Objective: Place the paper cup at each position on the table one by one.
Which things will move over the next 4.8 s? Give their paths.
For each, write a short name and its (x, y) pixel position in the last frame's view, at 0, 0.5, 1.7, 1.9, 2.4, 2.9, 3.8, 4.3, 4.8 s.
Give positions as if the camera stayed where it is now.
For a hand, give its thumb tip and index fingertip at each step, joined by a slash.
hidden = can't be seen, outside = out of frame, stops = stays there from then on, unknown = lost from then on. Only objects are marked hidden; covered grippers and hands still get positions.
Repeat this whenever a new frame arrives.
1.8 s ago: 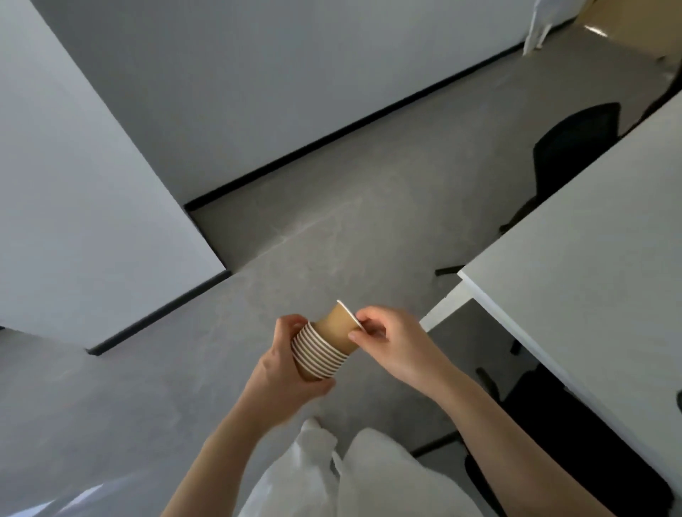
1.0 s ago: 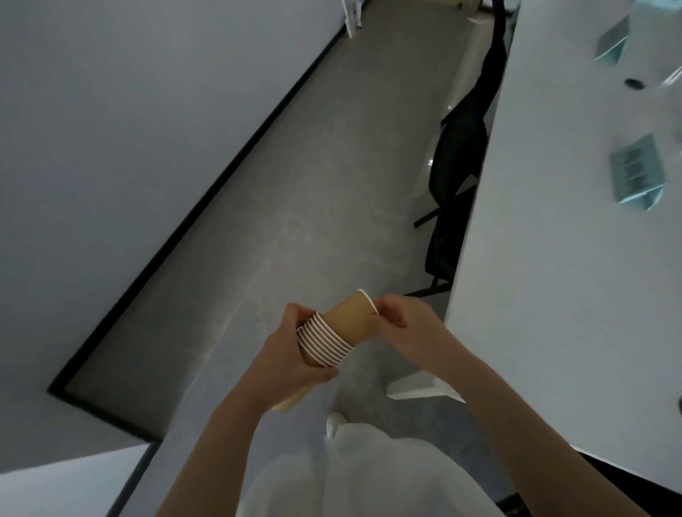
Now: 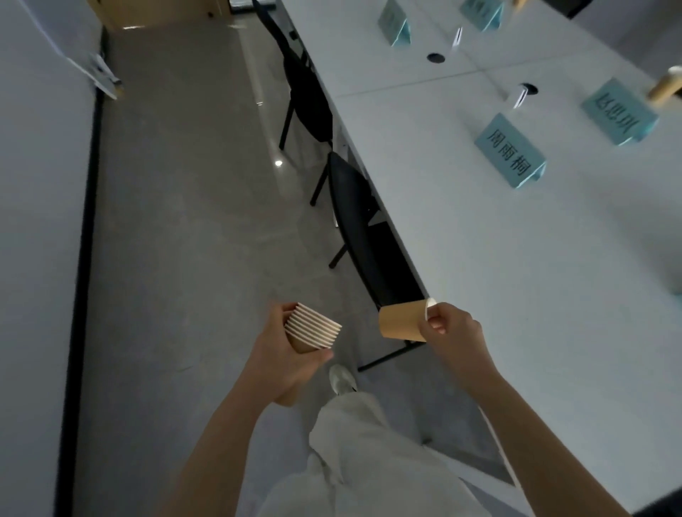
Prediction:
stack of brown paper cups: (309, 332) (347, 225) (239, 147) (222, 130) (232, 72) (241, 24) outside outside outside
brown paper cup: (406, 321) (457, 213) (424, 188) (424, 188) hidden hidden hidden hidden hidden
brown paper cup: hidden hidden hidden hidden (258, 105) (292, 55) (342, 53) (346, 58) (346, 58)
left hand: (330, 354)/(302, 310) (362, 245)/(342, 208) (249, 163)/(242, 135) (229, 144)/(226, 118) (236, 84)/(236, 62) (248, 32)/(244, 15) outside outside outside
right hand: (425, 321)/(425, 323) (457, 217)/(460, 215) (248, 144)/(246, 143) (228, 125)/(229, 125) (245, 62)/(242, 59) (285, 8)/(286, 4) (328, 10)/(327, 13) outside outside

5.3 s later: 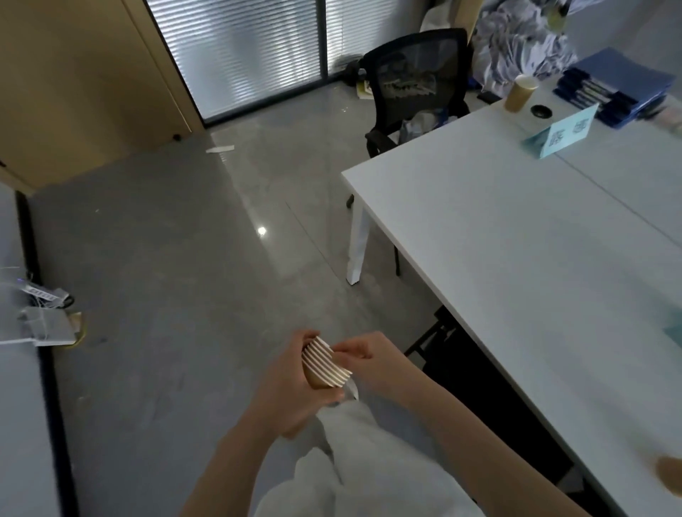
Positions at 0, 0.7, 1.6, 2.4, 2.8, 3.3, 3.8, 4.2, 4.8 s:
stack of brown paper cups: (323, 366) (296, 195) (348, 111) (420, 138) (419, 157) (413, 156) stops
left hand: (343, 394)/(322, 337) (304, 177)/(294, 151) (341, 86)/(351, 72) (427, 109)/(426, 111) (427, 135)/(426, 133) (415, 134)/(417, 137) (445, 107)/(451, 109) (479, 120)/(488, 121) (474, 132)/(486, 124)
right hand: (333, 355)/(323, 359) (304, 151)/(299, 163) (360, 71)/(358, 69) (444, 96)/(442, 108) (448, 125)/(441, 136) (445, 139)/(437, 152) (493, 89)/(500, 93) (523, 77)/(548, 84) (517, 85)/(542, 88)

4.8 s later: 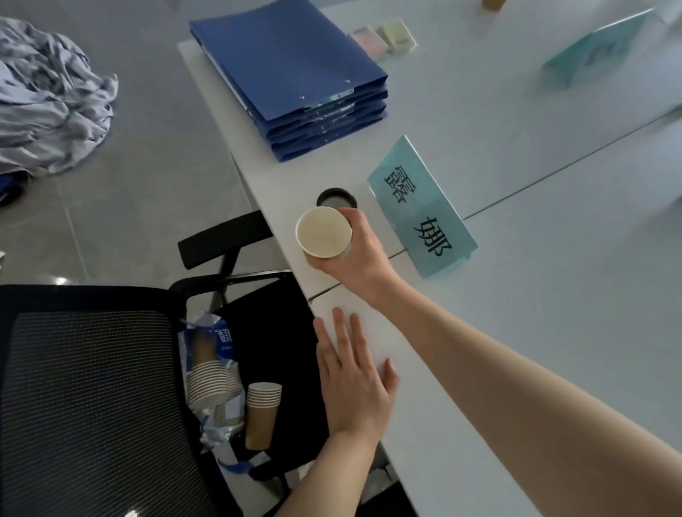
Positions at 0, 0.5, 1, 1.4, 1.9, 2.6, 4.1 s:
brown paper cup: (324, 236) (472, 283) (473, 281) (469, 290) stops
left hand: (383, 362)/(349, 321) (413, 368)/(371, 335) (439, 371)/(390, 337) (441, 376)/(398, 334) outside outside outside
right hand: (310, 256)/(334, 212) (454, 308)/(485, 266) (460, 305)/(495, 257) (535, 435)/(549, 389) outside outside outside

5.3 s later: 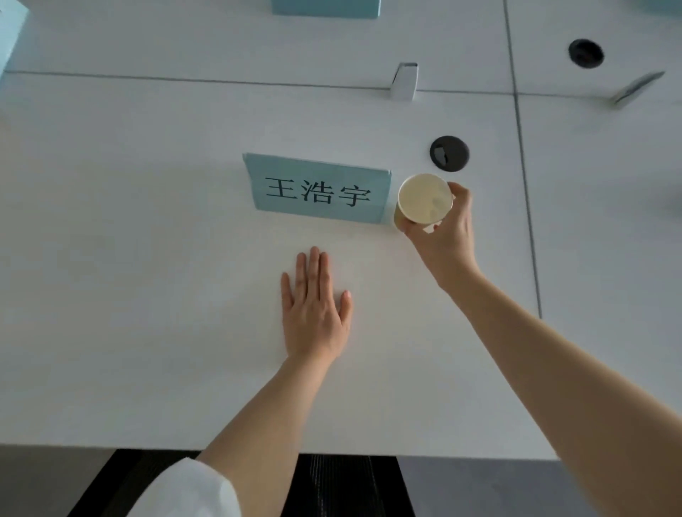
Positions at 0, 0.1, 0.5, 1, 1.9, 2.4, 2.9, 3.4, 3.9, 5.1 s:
left hand: (340, 293)/(318, 260) (340, 294)/(317, 259) (341, 294)/(319, 258) (374, 346)/(367, 311) outside outside outside outside outside outside
right hand: (399, 216)/(442, 186) (398, 206)/(439, 178) (417, 254)/(443, 218) (480, 383)/(492, 359) outside outside outside outside outside outside

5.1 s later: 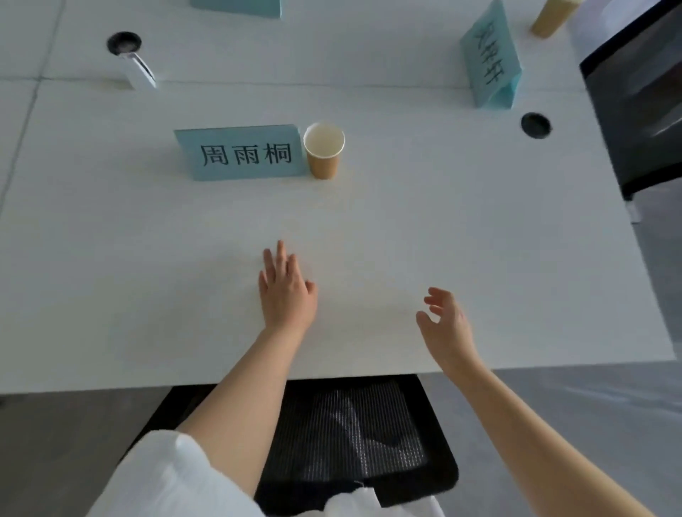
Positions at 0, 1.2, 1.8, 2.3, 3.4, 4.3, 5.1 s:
brown paper cup: (554, 17) (554, 17) (554, 17) (554, 17) (554, 17) (554, 17) outside
left hand: (303, 286)/(290, 260) outside outside outside outside (574, 48)/(553, 57) (555, 59)/(532, 72)
right hand: (422, 312)/(429, 288) outside outside outside outside outside outside

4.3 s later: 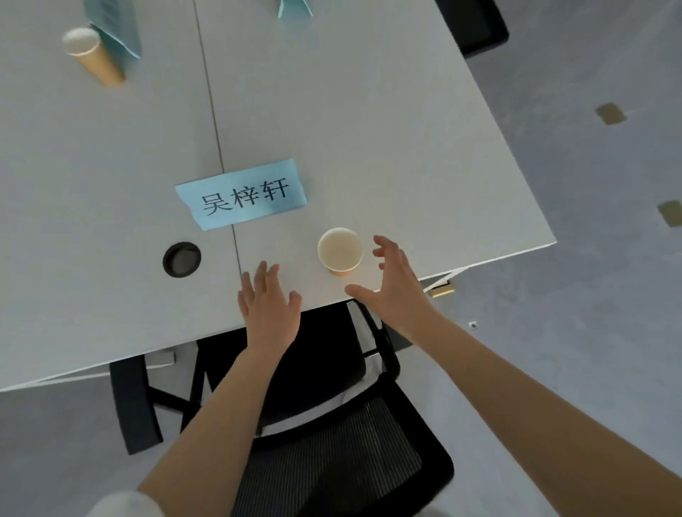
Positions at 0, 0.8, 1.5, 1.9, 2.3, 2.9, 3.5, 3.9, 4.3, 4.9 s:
brown paper cup: (340, 252) (336, 181) (327, 182) stops
left hand: (290, 291)/(271, 265) (302, 288)/(276, 261) (305, 286)/(274, 255) (362, 311)/(349, 287) (596, 338)/(583, 316) (673, 226)/(667, 220) (666, 65)/(661, 62) outside outside outside
right hand: (346, 287)/(374, 237) (319, 194)/(345, 155) (363, 240)/(383, 194) (472, 305)/(474, 284) outside outside outside outside outside outside

